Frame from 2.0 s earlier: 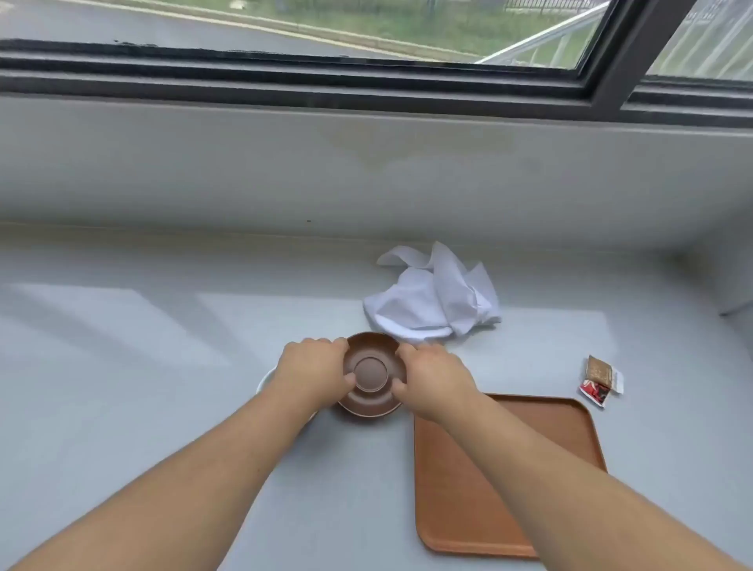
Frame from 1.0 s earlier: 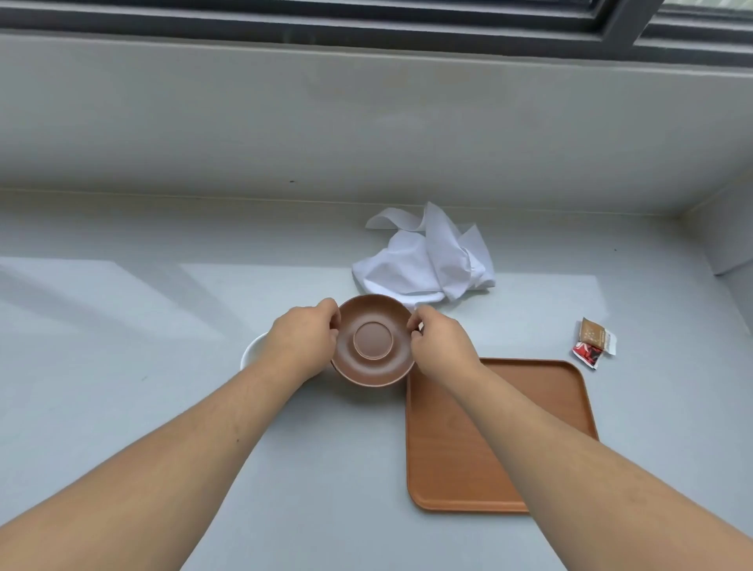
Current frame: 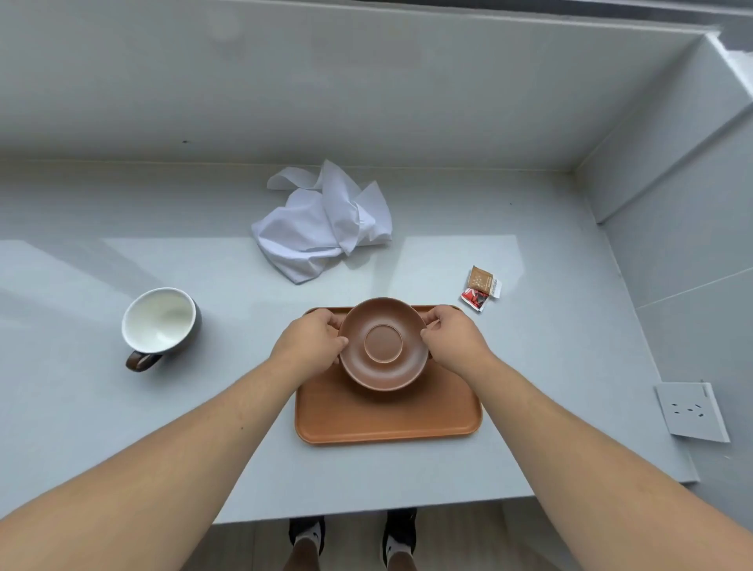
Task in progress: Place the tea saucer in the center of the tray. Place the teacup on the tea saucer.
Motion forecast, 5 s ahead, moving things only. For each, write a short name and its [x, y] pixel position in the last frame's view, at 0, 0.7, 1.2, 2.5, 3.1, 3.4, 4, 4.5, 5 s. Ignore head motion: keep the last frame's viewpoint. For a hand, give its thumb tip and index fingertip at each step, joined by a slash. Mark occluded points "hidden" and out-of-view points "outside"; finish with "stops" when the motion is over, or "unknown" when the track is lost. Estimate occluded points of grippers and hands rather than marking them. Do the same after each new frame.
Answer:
brown saucer: [384, 344] [384, 367] [388, 368] stops
brown teacup with white interior: [161, 321] [161, 321] [161, 321] [161, 321] [161, 321] [166, 321] [206, 307] [329, 318] [386, 344]
left hand: [341, 338]/[343, 331] [342, 361]/[342, 354] [346, 362]/[346, 355] [277, 327]/[268, 308] [136, 349]/[111, 326] [141, 362]/[128, 363] [157, 320]/[155, 335] [281, 319]/[277, 336] [344, 345]/[326, 356]
right hand: [433, 331]/[422, 328] [434, 354]/[426, 352] [439, 356]/[428, 353] [336, 309]/[337, 292] [170, 302]/[179, 276] [184, 297]/[183, 292] [232, 308]/[222, 289] [363, 316]/[349, 306] [419, 338]/[407, 332]

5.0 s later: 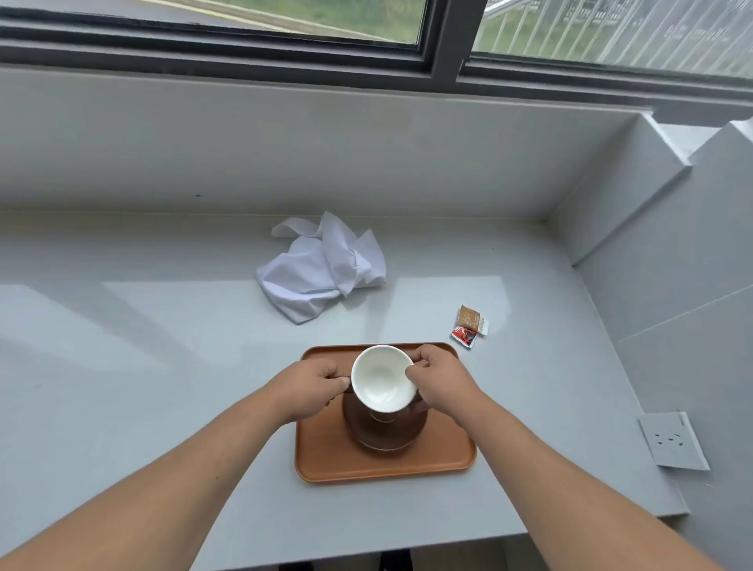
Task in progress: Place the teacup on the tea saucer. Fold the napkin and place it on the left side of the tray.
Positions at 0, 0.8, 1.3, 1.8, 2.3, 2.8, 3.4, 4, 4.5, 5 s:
brown teacup with white interior: [384, 379] [388, 395] stops
left hand: [344, 381]/[327, 392] [351, 398]/[342, 409] [351, 401]/[346, 414] [352, 402]/[346, 415] [352, 401]/[350, 412] [352, 402]/[347, 411] [381, 363]/[380, 360] [433, 345]/[429, 333] [475, 333]/[454, 323] [393, 293]/[387, 267]
right hand: [414, 374]/[402, 367] [419, 390]/[409, 385] [420, 392]/[411, 384] [418, 391]/[410, 385] [419, 391]/[411, 384] [417, 389]/[410, 383] [432, 362]/[425, 360] [465, 340]/[461, 332] [486, 320]/[487, 311] [416, 289]/[420, 278]

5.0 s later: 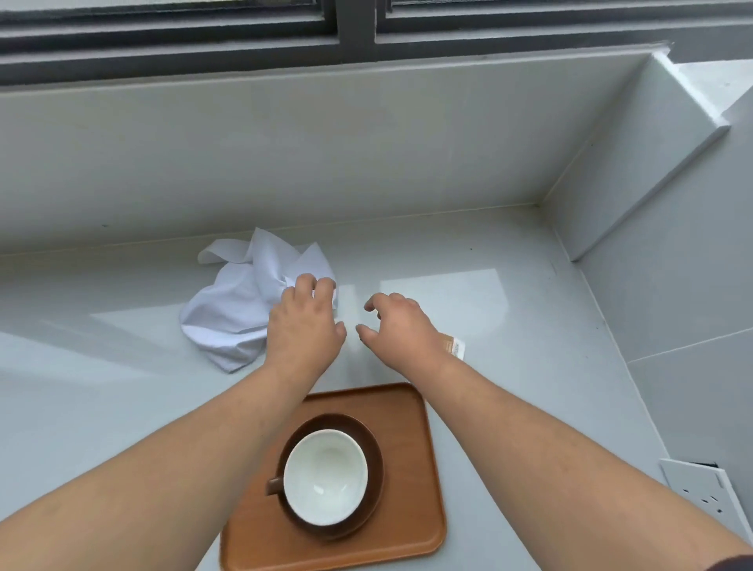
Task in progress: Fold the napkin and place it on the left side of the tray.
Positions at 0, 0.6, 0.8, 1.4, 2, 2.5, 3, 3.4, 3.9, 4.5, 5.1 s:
white cloth napkin: [249, 299] [251, 281] [243, 302] [133, 299] [65, 276] outside outside [67, 408] [77, 404] [127, 356] [140, 350]
left hand: [334, 328]/[323, 296] [264, 300]/[264, 300] [225, 272]/[221, 277] [23, 198]/[1, 219] outside outside outside outside outside outside [17, 318]/[4, 331]
right hand: [361, 323]/[369, 304] [286, 308]/[259, 278] [266, 285]/[268, 280] [32, 204]/[41, 197] [135, 186]/[151, 206] [37, 88]/[65, 107] [64, 352]/[48, 340] [168, 491]/[149, 504] [164, 426]/[169, 433] [223, 301]/[227, 306] [221, 282]/[225, 285]

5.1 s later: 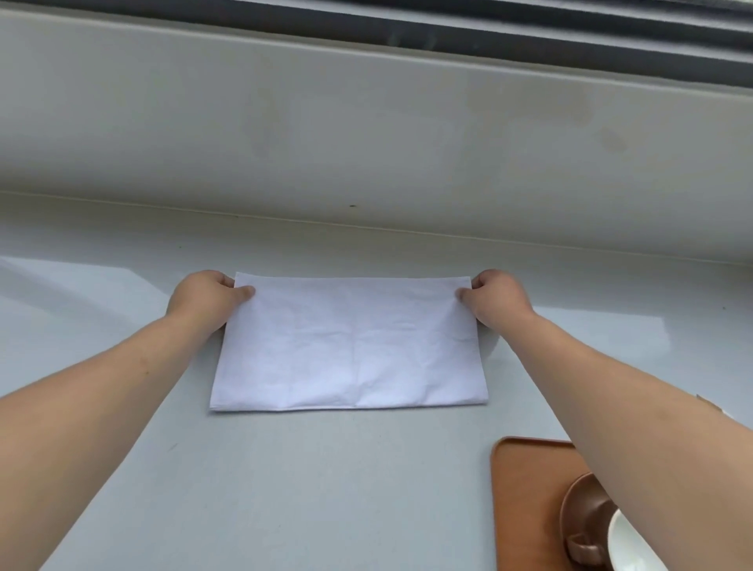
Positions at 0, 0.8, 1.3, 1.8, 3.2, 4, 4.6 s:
white cloth napkin: [352, 343] [351, 345] [351, 348] [340, 415] [353, 368] [417, 377] [436, 372]
left hand: [251, 287]/[235, 297] [252, 353]/[251, 353] [220, 401]/[225, 399] [186, 473]/[185, 474] [234, 370]/[204, 382] [409, 362]/[400, 354] [422, 376]/[426, 365]
right hand: [462, 291]/[477, 298] [454, 374]/[452, 372] [484, 392]/[479, 392] [495, 458]/[487, 455] [486, 349]/[488, 335] [433, 335]/[420, 358] [457, 349]/[456, 354]

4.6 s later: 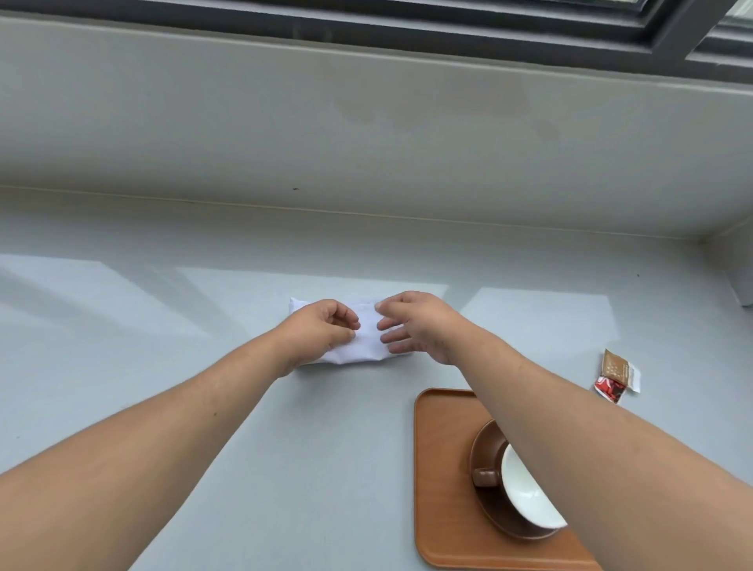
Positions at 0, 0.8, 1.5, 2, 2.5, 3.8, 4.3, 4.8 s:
white cloth napkin: [362, 331] [350, 328] [355, 326] [359, 327] [355, 324] [384, 312] [424, 366] [437, 442]
left hand: [349, 335]/[354, 325] [311, 332]/[313, 326] [314, 363]/[315, 333] [313, 346]/[310, 347] [320, 338]/[303, 343] [342, 273]/[337, 269] [406, 297]/[409, 294] [442, 366]/[443, 361]
right hand: [380, 310]/[382, 316] [394, 320]/[406, 317] [393, 319]/[404, 312] [403, 358]/[397, 328] [397, 317]/[405, 323] [424, 332]/[442, 334] [432, 422]/[428, 423] [435, 500]/[436, 496]

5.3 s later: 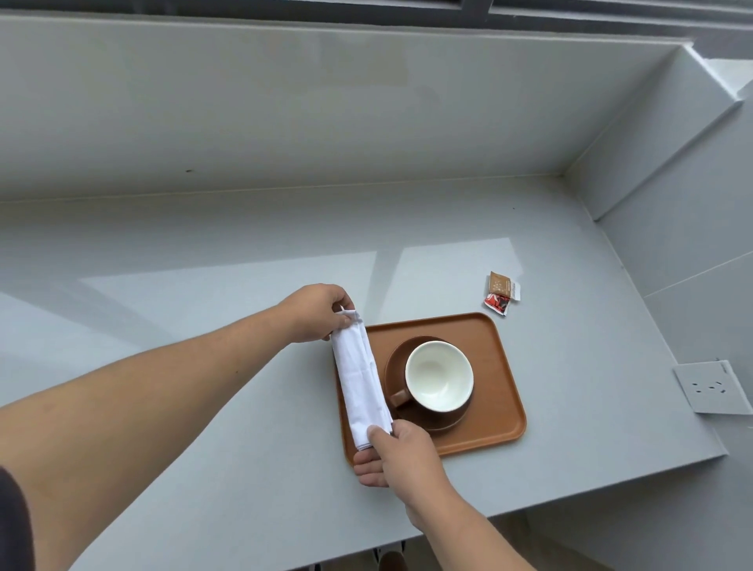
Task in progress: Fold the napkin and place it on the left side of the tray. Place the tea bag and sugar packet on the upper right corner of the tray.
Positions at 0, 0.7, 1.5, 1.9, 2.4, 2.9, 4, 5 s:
white cloth napkin: [361, 379] [362, 384] [357, 391] [370, 403] stops
red tea bag packet: [497, 304] [497, 304] [497, 304] [497, 304] [497, 304] [499, 303] [484, 285] [455, 328]
brown and white sugar packet: [504, 286] [504, 286] [504, 286] [504, 286] [504, 286] [505, 285] [516, 266] [488, 330]
left hand: [347, 318]/[349, 316] [366, 322]/[355, 318] [355, 325]/[360, 311] [397, 313]/[401, 296] [490, 302]/[473, 290] [515, 304]/[485, 295] [483, 282]/[489, 275] [463, 321]/[451, 313]
right hand: [375, 432]/[370, 440] [376, 437]/[374, 449] [370, 438]/[395, 464] [453, 344]/[459, 357] [533, 296]/[532, 295] [513, 290]/[521, 279] [525, 277]/[521, 271] [497, 318]/[484, 317]

